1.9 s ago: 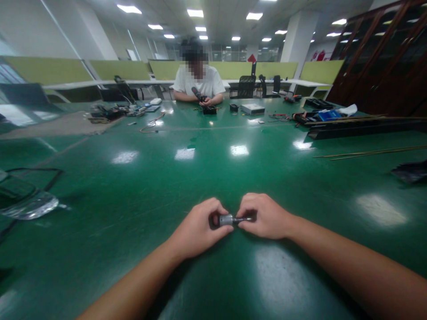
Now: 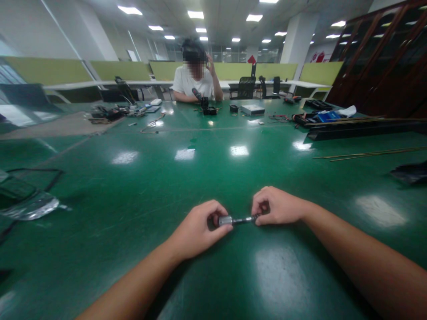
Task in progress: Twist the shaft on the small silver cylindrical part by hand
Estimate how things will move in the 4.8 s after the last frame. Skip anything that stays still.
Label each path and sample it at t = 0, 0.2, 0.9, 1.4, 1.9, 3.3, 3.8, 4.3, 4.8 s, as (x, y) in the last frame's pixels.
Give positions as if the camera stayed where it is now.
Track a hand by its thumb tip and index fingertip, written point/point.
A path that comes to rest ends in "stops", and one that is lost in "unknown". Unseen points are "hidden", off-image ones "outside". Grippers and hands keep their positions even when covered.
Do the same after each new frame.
right hand: (258, 224)/(256, 220) (242, 227)/(241, 223) (236, 225)/(234, 222) (238, 226)/(236, 223) (240, 226)/(238, 224) (250, 223)/(250, 220) (253, 222)/(252, 220) (254, 221)/(253, 218) (235, 226)/(232, 220)

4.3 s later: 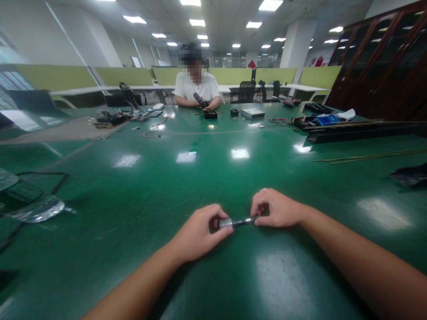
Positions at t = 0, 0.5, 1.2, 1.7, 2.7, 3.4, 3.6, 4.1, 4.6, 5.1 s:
right hand: (255, 224)/(254, 221) (236, 229)/(233, 222) (240, 226)/(237, 221) (239, 228)/(235, 225) (240, 229)/(237, 227) (243, 229)/(243, 226) (245, 230)/(245, 225) (248, 227)/(249, 223) (254, 226)/(253, 222) (252, 230)/(252, 224)

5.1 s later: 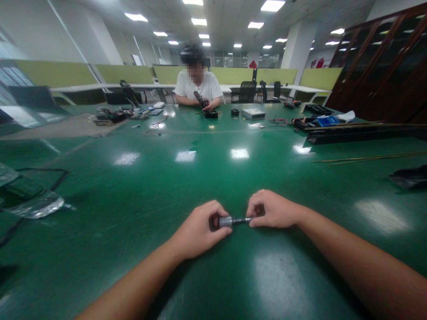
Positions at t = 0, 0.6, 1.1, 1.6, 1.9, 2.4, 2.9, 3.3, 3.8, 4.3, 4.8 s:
left hand: (229, 230)/(227, 222) (230, 228)/(229, 222) (230, 229)/(227, 224) (230, 229)/(228, 223) (231, 229)/(228, 223) (230, 228)/(227, 222) (230, 226)/(227, 220) (229, 225)/(227, 219) (227, 223)/(226, 215) stops
right hand: (251, 228)/(250, 223) (235, 234)/(233, 223) (239, 231)/(237, 227) (241, 229)/(239, 227) (240, 231)/(240, 226) (243, 228)/(245, 224) (246, 224)/(247, 221) (248, 222)/(248, 219) (247, 219)/(247, 217) (250, 217)/(250, 215) (244, 217)/(245, 215)

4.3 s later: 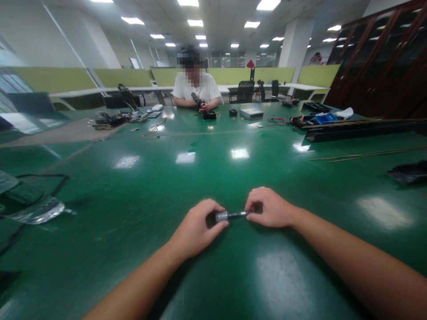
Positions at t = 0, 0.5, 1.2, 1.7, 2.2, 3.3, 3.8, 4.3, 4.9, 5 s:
right hand: (250, 218)/(249, 215) (244, 217)/(245, 215) (234, 222)/(233, 218) (234, 224)/(233, 218) (238, 221)/(234, 217) (240, 221)/(235, 219) (240, 222)/(238, 219) (243, 221)/(243, 218) (248, 219)/(248, 217) (249, 219)/(248, 217)

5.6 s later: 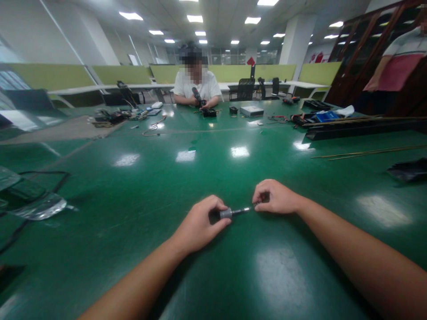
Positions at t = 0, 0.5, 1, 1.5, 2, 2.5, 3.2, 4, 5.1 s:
right hand: (256, 209)/(256, 206) (238, 217)/(238, 214) (237, 219)/(233, 215) (236, 217)/(234, 215) (237, 218)/(236, 215) (239, 218)/(237, 216) (246, 217)/(245, 214) (251, 216)/(250, 213) (255, 214)/(254, 212)

